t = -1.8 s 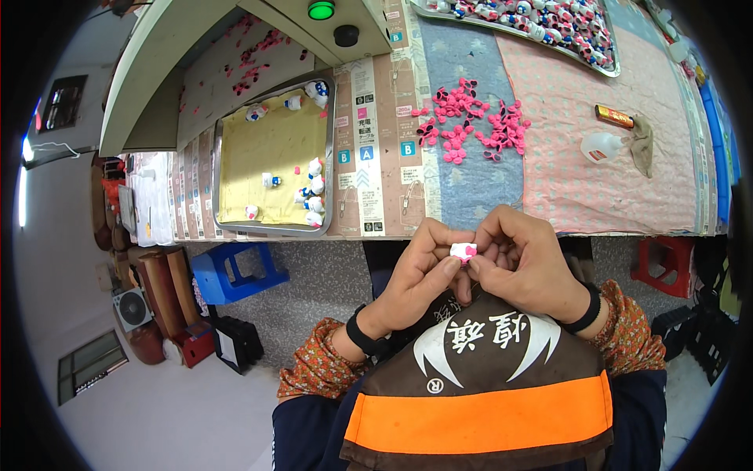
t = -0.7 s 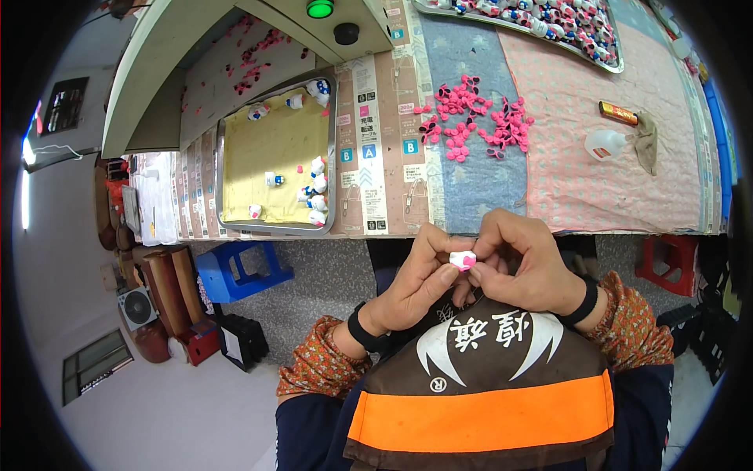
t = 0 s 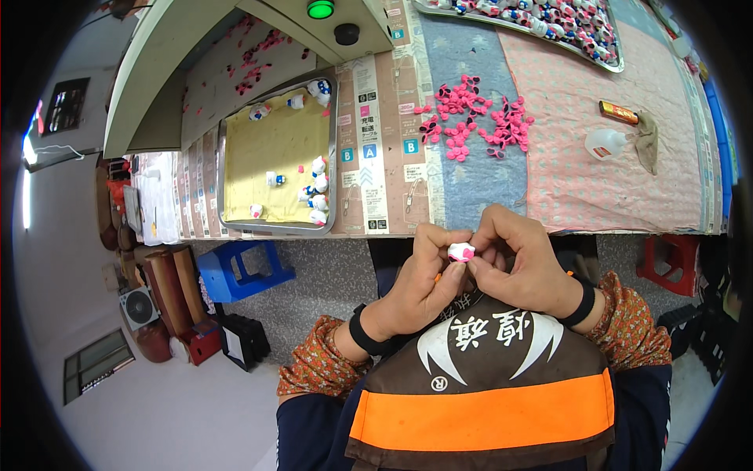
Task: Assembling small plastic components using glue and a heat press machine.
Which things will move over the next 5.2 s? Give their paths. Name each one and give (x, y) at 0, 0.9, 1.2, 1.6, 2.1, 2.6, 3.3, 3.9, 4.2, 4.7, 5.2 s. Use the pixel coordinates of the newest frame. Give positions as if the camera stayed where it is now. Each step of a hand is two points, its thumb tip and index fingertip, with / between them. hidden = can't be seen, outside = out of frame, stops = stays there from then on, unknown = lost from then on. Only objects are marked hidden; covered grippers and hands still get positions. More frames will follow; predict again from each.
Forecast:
left hand: (458, 265)/(462, 237) (440, 236)/(460, 230) (448, 244)/(459, 227) (449, 259)/(453, 230) (453, 263)/(455, 237) (454, 263)/(457, 239) (453, 265)/(457, 237) (458, 269)/(458, 245) (459, 269)/(460, 248) (461, 270)/(462, 248) (454, 266)/(455, 242)
right hand: (470, 264)/(486, 251) (468, 258)/(482, 249) (468, 256)/(480, 241) (473, 254)/(475, 234) (475, 261)/(482, 244) (476, 260)/(482, 247) (478, 260)/(477, 242) (473, 265)/(482, 248) (475, 266)/(485, 250) (477, 266)/(489, 251) (479, 270)/(481, 247)

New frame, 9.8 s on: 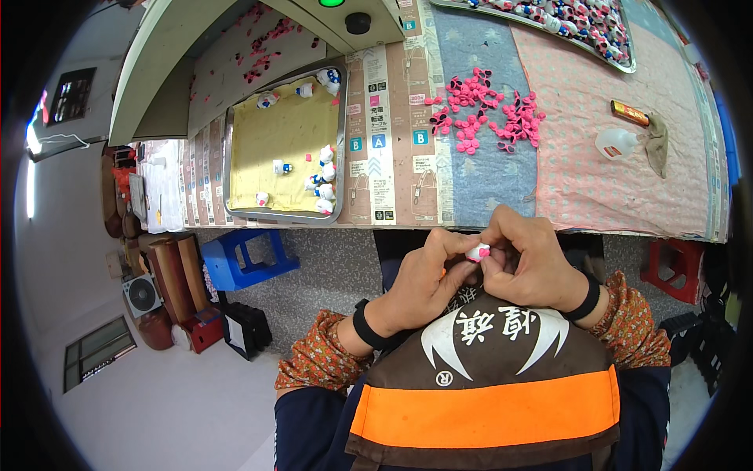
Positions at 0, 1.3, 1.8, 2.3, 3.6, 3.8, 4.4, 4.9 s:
white cat figurine with pink and blue details: (478, 252) (475, 249) (475, 251) (476, 250) (469, 243) (469, 243) (473, 244) (465, 238)
left hand: (470, 264)/(471, 242) (466, 261)/(467, 240) (467, 262)/(468, 241) (467, 261)/(469, 241) (464, 260)/(453, 235) (465, 258)/(454, 239) (471, 259)/(462, 245) (466, 257)/(457, 221)
right hand: (486, 262)/(496, 246) (488, 259)/(495, 245) (489, 259)/(496, 246) (489, 259)/(497, 246) (486, 247)/(472, 231) (484, 247)/(474, 235) (485, 249)/(480, 240) (486, 235)/(469, 222)

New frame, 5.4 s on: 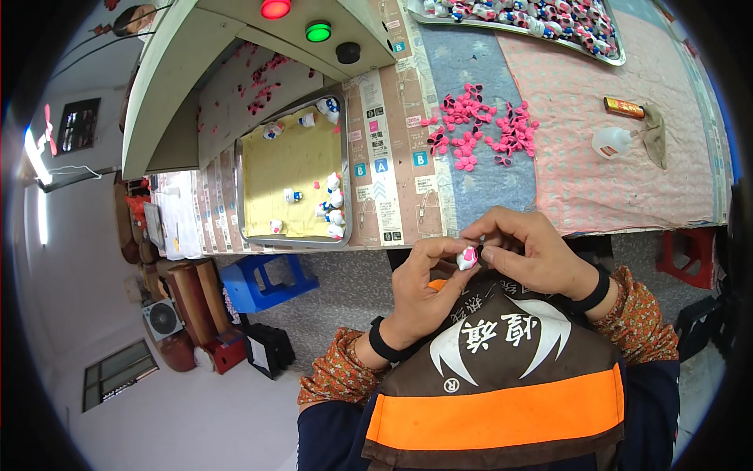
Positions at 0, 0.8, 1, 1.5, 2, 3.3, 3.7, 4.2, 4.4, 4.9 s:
white cat figurine with pink and blue details: (467, 258) (475, 24) outside hidden hidden hidden hidden hidden hidden hidden
white cat figurine with pink and blue details: (272, 131) (272, 131) (272, 131) (272, 131) hidden (460, 231) (470, 239) (473, 244) stops
translucent glue bottle: (611, 141) (611, 141) (611, 141) (611, 141) (616, 145) (553, 274) (538, 279) (538, 277) (549, 272) (548, 269)
left hand: (472, 269)/(458, 245) (482, 34)/(473, 19) outside (410, 130)/(416, 125) (273, 128)/(271, 123) (470, 249)/(457, 214) (484, 256)/(466, 229) (485, 259)/(470, 232) stops
right hand: (490, 253)/(471, 239) (561, 237)/(549, 223) (573, 227)/(563, 214) (630, 168)/(642, 131) (610, 150)/(609, 127) (546, 283)/(560, 246) (526, 287)/(529, 258) (525, 283)/(530, 255) (534, 282)/(541, 254) (533, 281)/(539, 252)

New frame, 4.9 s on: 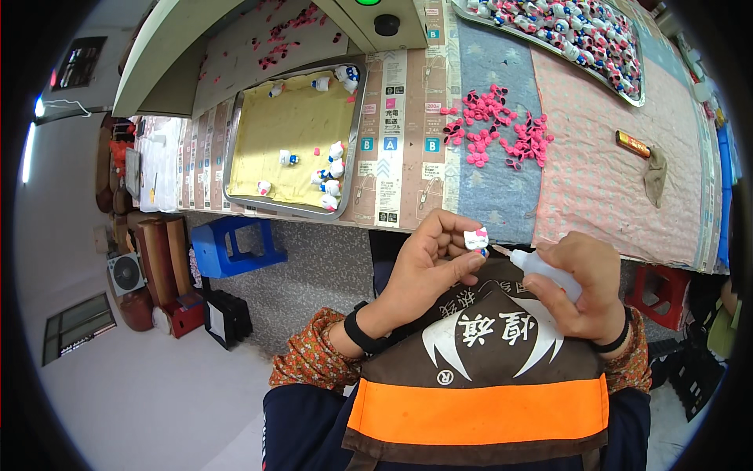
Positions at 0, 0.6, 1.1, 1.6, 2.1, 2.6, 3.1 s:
white cat figurine with pink and blue details: (476, 240) (478, 244) (460, 234) (439, 240) (435, 241) (446, 238) (452, 240)
translucent glue bottle: (547, 274) (609, 159) stops
left hand: (477, 255)/(474, 228) (478, 259)/(482, 228) (461, 252)/(468, 218) (445, 254)/(452, 221) (442, 255)/(450, 221) (450, 252)/(457, 218) (455, 253)/(460, 220)
right hand: (528, 284)/(541, 257) (605, 167)/(609, 136) (532, 177)/(531, 167) (494, 158)/(489, 152) (484, 158)/(480, 149) (511, 197)/(516, 192) (532, 204)/(529, 188)

